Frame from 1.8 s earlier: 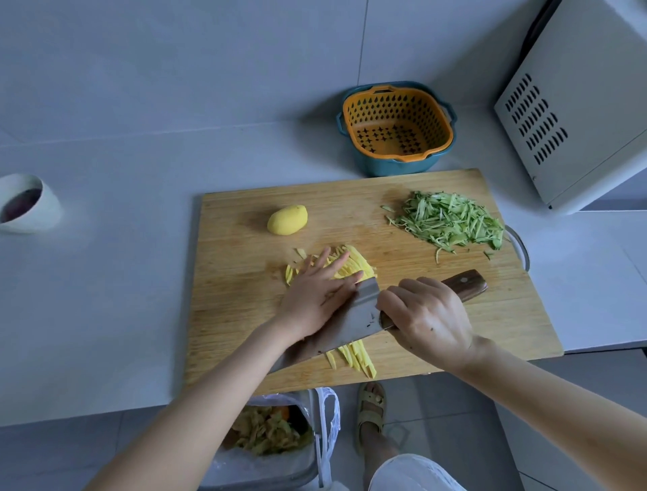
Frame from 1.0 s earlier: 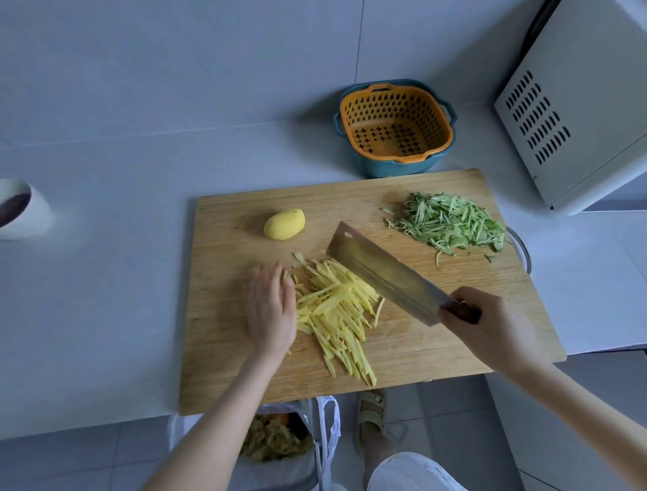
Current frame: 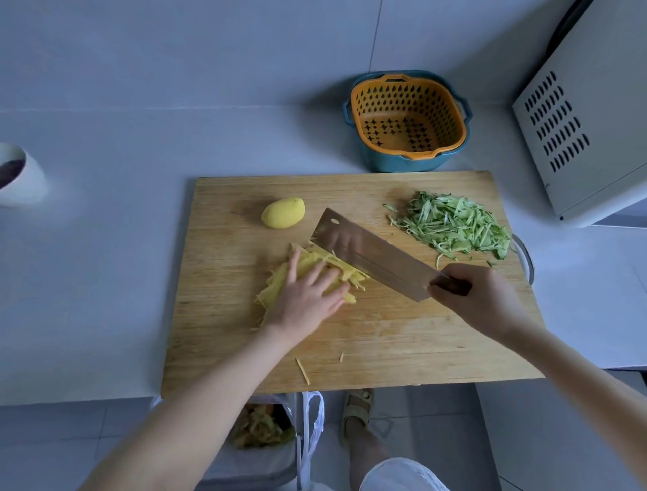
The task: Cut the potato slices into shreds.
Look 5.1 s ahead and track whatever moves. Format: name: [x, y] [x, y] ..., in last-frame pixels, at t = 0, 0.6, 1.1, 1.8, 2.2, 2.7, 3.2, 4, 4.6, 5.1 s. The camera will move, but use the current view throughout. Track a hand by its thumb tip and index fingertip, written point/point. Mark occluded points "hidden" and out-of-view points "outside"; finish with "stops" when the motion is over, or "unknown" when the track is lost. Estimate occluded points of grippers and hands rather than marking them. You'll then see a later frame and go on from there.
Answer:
steel cleaver with wooden handle: [382, 259] [373, 325] [356, 286] [374, 326] [357, 337] [297, 240] [348, 305] [292, 233] [276, 238] [309, 265]
pile of yellow potato shreds: [308, 280] [303, 269] [309, 260] [301, 269] [301, 269] [279, 230] [276, 228] [260, 220] [258, 216] [278, 218]
peeled yellow potato: [283, 213] [283, 213] [283, 213] [287, 209] [223, 201] [165, 225] [174, 232] [157, 247] [149, 254] [163, 255]
left hand: [334, 303]/[342, 285] [267, 221]/[268, 252] [308, 272]/[286, 253] [301, 223]/[283, 191] [241, 200]/[225, 190] [184, 221]/[171, 217] [193, 229]/[179, 224] [176, 241]/[159, 234] [168, 247]/[149, 241] [177, 245]/[164, 245]
right hand: [431, 288]/[444, 298] [406, 305]/[409, 308] [400, 257]/[398, 259] [410, 311]/[416, 310] [387, 314]/[393, 312] [327, 222]/[334, 223] [381, 287]/[383, 283] [322, 208]/[328, 205] [304, 218]/[312, 215] [344, 235]/[344, 239]

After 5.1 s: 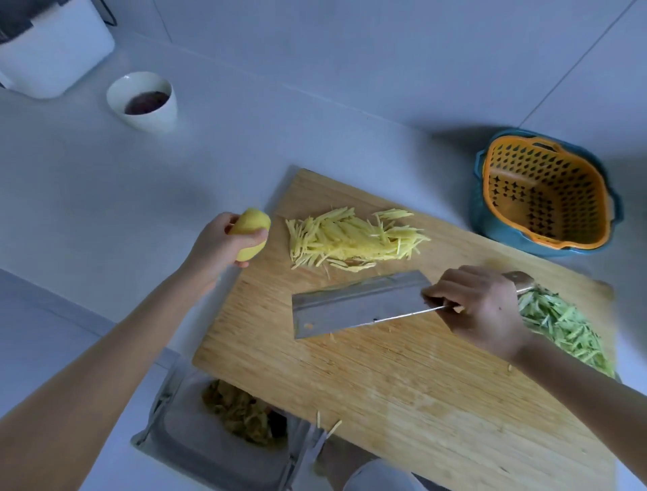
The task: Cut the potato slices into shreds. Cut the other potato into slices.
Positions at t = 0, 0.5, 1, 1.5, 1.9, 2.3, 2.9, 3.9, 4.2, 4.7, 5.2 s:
steel cleaver with wooden handle: [376, 302] [383, 303] [392, 315] [436, 389] [422, 392] [422, 392] [422, 392] [422, 392] [422, 392] [422, 392] [431, 389]
peeled yellow potato: [249, 233] [334, 234] [356, 230] [333, 215] [323, 225] [297, 238] [273, 225] [262, 223] [302, 260] [309, 265] [317, 308]
left hand: [265, 230]/[253, 223] [343, 224]/[343, 224] [367, 218]/[364, 214] [346, 206]/[341, 206] [334, 217]/[331, 214] [308, 231]/[305, 224] [282, 214]/[279, 215] [273, 214]/[270, 216] [318, 264]/[309, 246] [323, 281]/[314, 253] [342, 301]/[317, 298]
right hand: [430, 293]/[428, 298] [444, 295]/[439, 300] [452, 313]/[452, 321] [500, 405]/[490, 390] [360, 453]/[348, 425] [346, 436]/[330, 436] [350, 293]/[346, 291] [328, 256]/[319, 251] [366, 362]/[365, 347] [374, 251]/[360, 241] [494, 436]/[488, 396]

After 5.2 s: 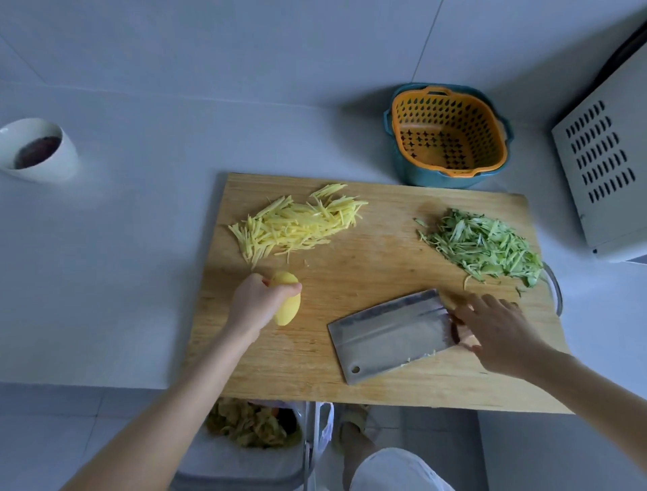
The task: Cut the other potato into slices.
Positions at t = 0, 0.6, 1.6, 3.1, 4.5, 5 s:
steel cleaver with wooden handle: [407, 332] [361, 300] [316, 304] [323, 315] [301, 298] [318, 312]
peeled yellow potato: [284, 298] [289, 318] [302, 319] stops
left hand: [304, 283]/[283, 290] [295, 300]/[278, 306] [307, 301]/[286, 313] [301, 302]/[285, 315] [297, 299]/[284, 312] [295, 300]/[285, 316]
right hand: [468, 350]/[455, 320] [392, 333]/[400, 349] [350, 330]/[363, 352] [358, 346]/[368, 364] [338, 332]/[346, 345] [355, 344]/[369, 367]

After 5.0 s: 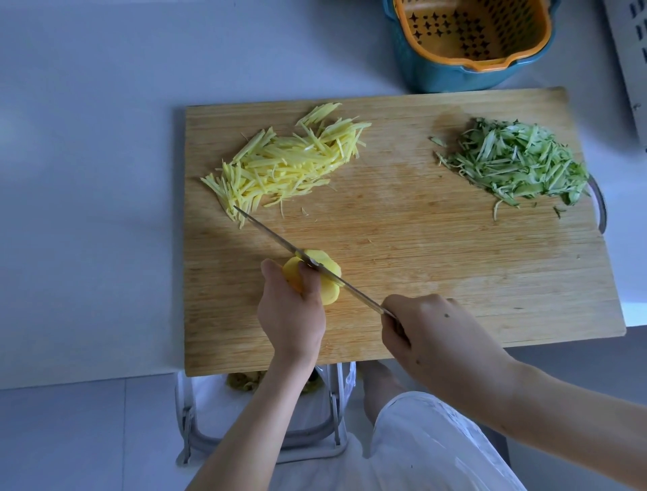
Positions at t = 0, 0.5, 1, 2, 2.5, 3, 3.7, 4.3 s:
steel cleaver with wooden handle: [330, 274] [306, 259] [322, 271] [309, 263] [312, 268] [312, 267] [312, 267] [311, 256]
right hand: [380, 306]/[400, 332] [355, 293]/[370, 312] [371, 304]/[390, 327] [359, 295]/[373, 313] [353, 316]/[333, 282] [351, 311]/[324, 265] [344, 322]/[324, 257] [362, 289]/[329, 229]

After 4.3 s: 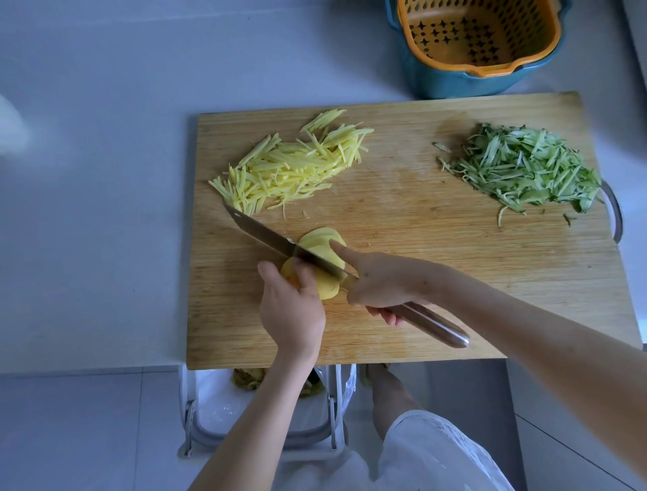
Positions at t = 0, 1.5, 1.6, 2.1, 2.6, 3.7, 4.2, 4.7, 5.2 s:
steel cleaver with wooden handle: [308, 257] [297, 259] [295, 259] [301, 263] [296, 259] [292, 258] [294, 262] [306, 270] [303, 265]
right hand: [357, 291]/[327, 232] [348, 287]/[355, 304] [342, 284]/[348, 298] [338, 322]/[308, 273] [330, 285]/[360, 315] [332, 286]/[339, 288] [328, 309]/[314, 256] [354, 301]/[379, 330] [349, 291]/[379, 323]

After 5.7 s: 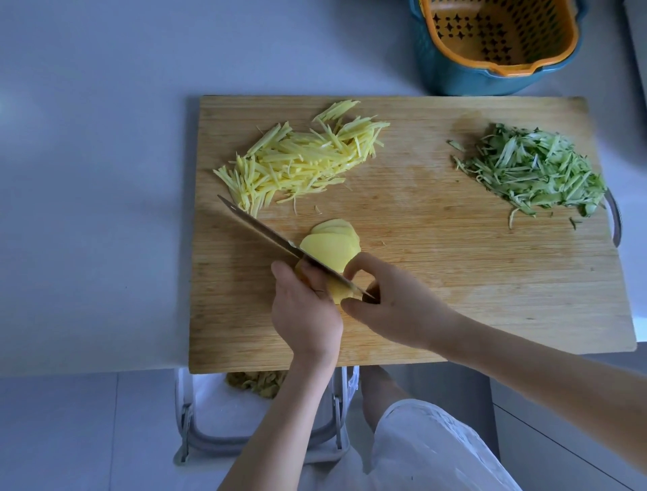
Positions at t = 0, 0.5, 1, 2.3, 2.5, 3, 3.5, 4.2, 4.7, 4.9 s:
steel cleaver with wooden handle: [308, 258] [307, 255] [334, 264] [309, 259] [313, 247] [328, 266] [303, 245] [323, 252] [320, 259] [301, 256]
right hand: [345, 298]/[343, 282] [341, 290]/[323, 268] [385, 300]/[424, 334] [343, 300]/[332, 281] [356, 288]/[368, 315] [382, 302]/[412, 334] [344, 275]/[361, 293] [379, 293]/[382, 301] [370, 291]/[391, 310] [352, 286]/[363, 297]

